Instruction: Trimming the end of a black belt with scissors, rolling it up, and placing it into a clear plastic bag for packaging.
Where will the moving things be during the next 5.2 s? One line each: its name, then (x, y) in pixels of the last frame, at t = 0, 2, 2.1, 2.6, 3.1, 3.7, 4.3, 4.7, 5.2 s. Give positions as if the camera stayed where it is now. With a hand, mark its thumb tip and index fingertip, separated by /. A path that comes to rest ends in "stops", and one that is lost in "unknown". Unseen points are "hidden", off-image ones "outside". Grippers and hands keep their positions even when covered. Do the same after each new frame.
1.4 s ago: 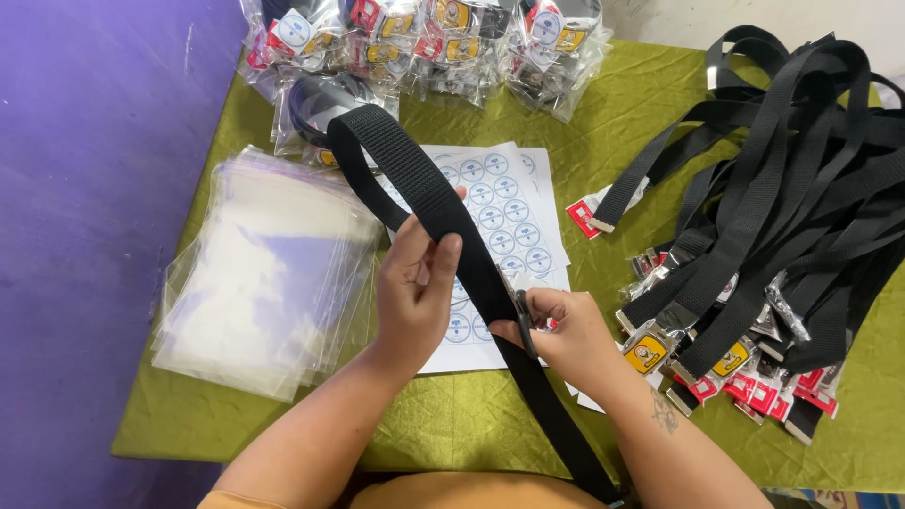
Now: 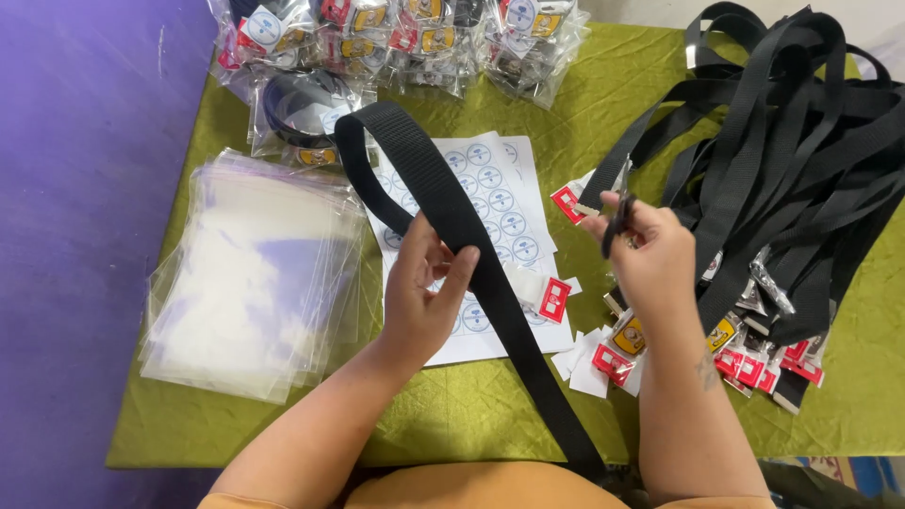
black belt with metal buckle and red tag: (455, 219) (774, 373) (796, 284) (652, 59) (548, 312) (524, 254) (494, 248) (491, 244) (502, 255)
small black-handled scissors: (619, 212) (573, 205) stops
left hand: (468, 255)/(436, 192) (627, 225)/(619, 219) (588, 171)/(593, 178) (486, 155)/(515, 121) (529, 333)/(540, 284) (495, 289)/(514, 270) (488, 250)/(498, 233) (494, 259)/(497, 229) (503, 270)/(496, 239)
right hand: (584, 222)/(599, 210) (891, 363)/(817, 276) (823, 409)/(741, 324) outside (641, 234)/(646, 210) (577, 199)/(583, 184) (511, 254)/(507, 258) (528, 241)/(533, 215) (525, 251)/(544, 234)

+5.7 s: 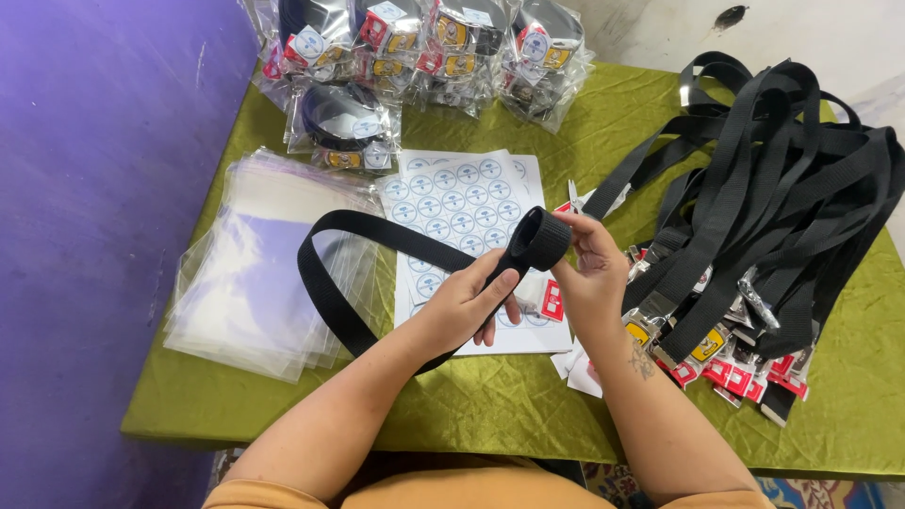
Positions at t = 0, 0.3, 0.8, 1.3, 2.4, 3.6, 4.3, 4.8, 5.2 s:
black belt with metal buckle and red tag: (526, 246) (514, 265) (518, 264) (517, 266) (512, 272) (527, 264) (521, 271) (519, 271) (525, 278)
left hand: (513, 270)/(527, 256) (520, 279)/(524, 266) (518, 276)/(523, 256) (525, 286)/(528, 273) (517, 277)/(528, 274) (511, 299)/(516, 272) (521, 282)/(521, 284) (520, 288)/(519, 272) (516, 296)/(533, 286)
right hand: (538, 239)/(556, 214) (540, 249)/(538, 250) (529, 252)/(529, 240) (533, 254)/(544, 249) (535, 251)/(520, 245) (546, 240)/(552, 233) (540, 247)/(529, 238) (544, 248)/(528, 240) (518, 277)/(514, 236)

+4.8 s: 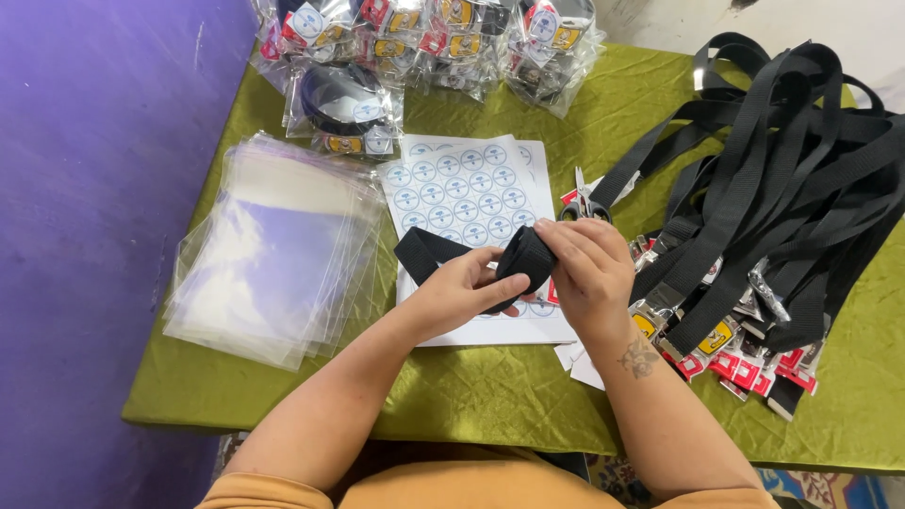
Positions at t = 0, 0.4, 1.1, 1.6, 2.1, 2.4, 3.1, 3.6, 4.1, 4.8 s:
black belt with metal buckle and red tag: (525, 260) (530, 268) (521, 263) (530, 264) (528, 263) (531, 266) (546, 277) (538, 265) (534, 268) (508, 236)
left hand: (525, 278)/(524, 262) (521, 286)/(538, 276) (513, 274)/(520, 252) (528, 294)/(528, 257) (528, 286)/(529, 251) (531, 294)/(526, 255) (520, 279)/(558, 265) (530, 274)/(548, 276) (521, 268)/(541, 277) (527, 270)/(498, 210)
right hand: (550, 237)/(535, 229) (523, 267)/(520, 224) (539, 247)/(522, 226) (550, 237)/(536, 228) (540, 242)/(533, 216) (553, 241)/(533, 231) (583, 241)/(554, 238) (544, 248)/(540, 221) (533, 246)/(528, 228) (540, 253)/(538, 199)

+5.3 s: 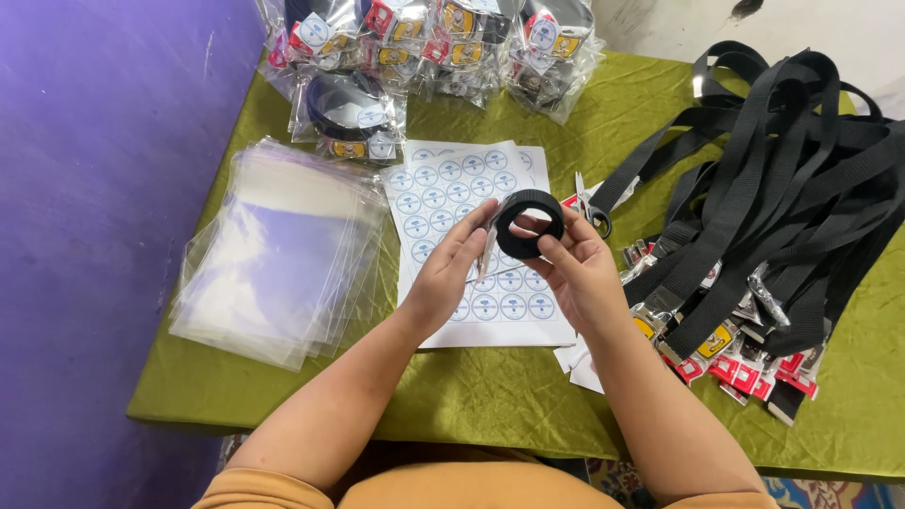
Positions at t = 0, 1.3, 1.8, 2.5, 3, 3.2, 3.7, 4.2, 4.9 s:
black belt with metal buckle and red tag: (527, 225) (509, 223) (517, 210) (498, 243) (512, 243) (512, 244) (515, 245) (577, 199) (522, 228)
clear plastic bag: (276, 249) (276, 249) (276, 249) (276, 249) (276, 249) (276, 249) (283, 248) (405, 263) (427, 260)
left hand: (480, 235)/(490, 201) (508, 257)/(505, 226) (506, 257)/(500, 218) (483, 260)/(495, 250) (378, 218)/(372, 185) (341, 228)/(316, 202) (329, 225)/(324, 222) (437, 288)/(445, 284) (499, 235)/(495, 216)
right hand: (542, 239)/(544, 203) (521, 252)/(523, 215) (529, 240)/(526, 221) (503, 273)/(500, 250) (503, 277)/(504, 252) (503, 278)/(503, 251) (509, 274)/(506, 253) (561, 220)/(576, 204) (515, 249)/(520, 228)

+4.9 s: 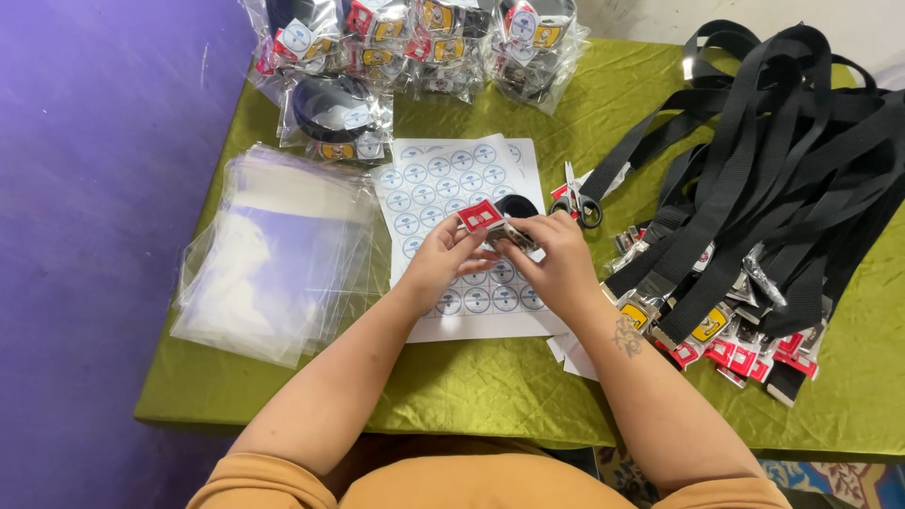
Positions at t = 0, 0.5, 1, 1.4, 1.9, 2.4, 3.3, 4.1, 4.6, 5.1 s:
black belt with metal buckle and red tag: (509, 222) (508, 215) (501, 225) (490, 229) (492, 215) (538, 182) (553, 219) (535, 238) (545, 230) (573, 218)
clear plastic bag: (424, 259) (424, 259) (424, 259) (424, 259) (424, 259) (425, 251) (415, 231) (460, 220) (459, 214) (463, 200)
left hand: (486, 230)/(484, 212) (484, 220)/(484, 200) (479, 246)/(488, 216) (471, 226)/(480, 226) (472, 226)/(473, 228) (488, 288)/(482, 259) (450, 262)/(449, 245) (476, 260)/(464, 256) (452, 252)/(455, 241) (471, 265)/(478, 242)
right hand: (502, 243)/(506, 222) (500, 242)/(501, 224) (498, 243)/(510, 223) (485, 255)/(501, 216) (495, 244)/(505, 215) (531, 211)/(542, 190) (547, 244)/(555, 226) (527, 264)/(543, 237) (537, 257)/(556, 231) (562, 245)/(584, 223)

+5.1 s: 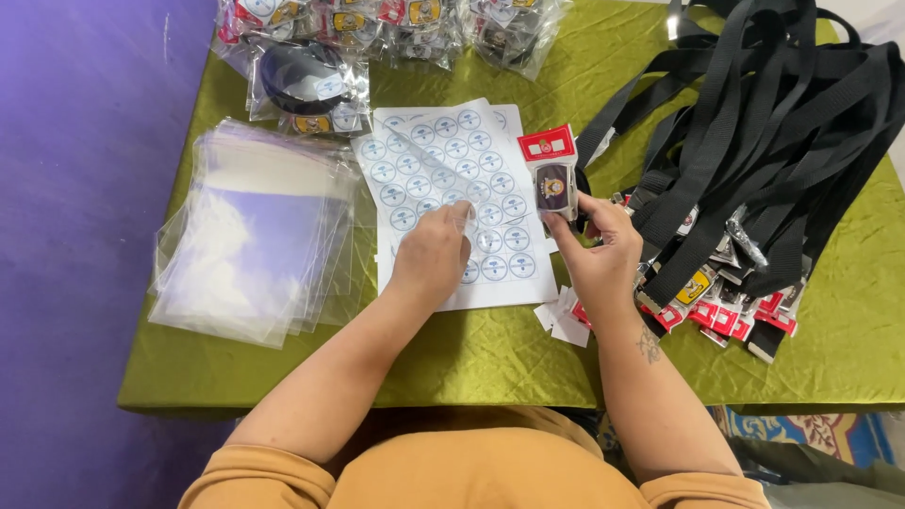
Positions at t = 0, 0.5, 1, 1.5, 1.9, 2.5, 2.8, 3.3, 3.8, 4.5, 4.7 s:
black belt with metal buckle and red tag: (557, 187) (560, 188) (559, 188) (566, 186) (565, 183) (525, 220) (508, 229) (494, 238) (491, 235) (484, 231) (484, 229)
clear plastic bag: (445, 173) (452, 185) (453, 202) (472, 159) (447, 175) (434, 177) (433, 178) (428, 176) stops
left hand: (456, 240)/(462, 216) (465, 245)/(480, 244) (468, 264)/(483, 253) (447, 201)/(466, 179) (445, 236)/(455, 220) (465, 239)/(459, 201) (466, 243)/(465, 199) (463, 244)/(475, 213) (459, 243)/(472, 208) (448, 245)/(464, 196) (446, 246)/(465, 188)
right hand: (547, 215)/(569, 192) (548, 214)/(572, 191) (550, 214)/(571, 191) (555, 214)/(578, 191) (551, 211)/(572, 188) (513, 239)/(527, 222) (496, 248)/(507, 218) (484, 263)/(486, 207) (486, 261)/(491, 211) (478, 247)/(480, 221) (475, 246)/(478, 223)

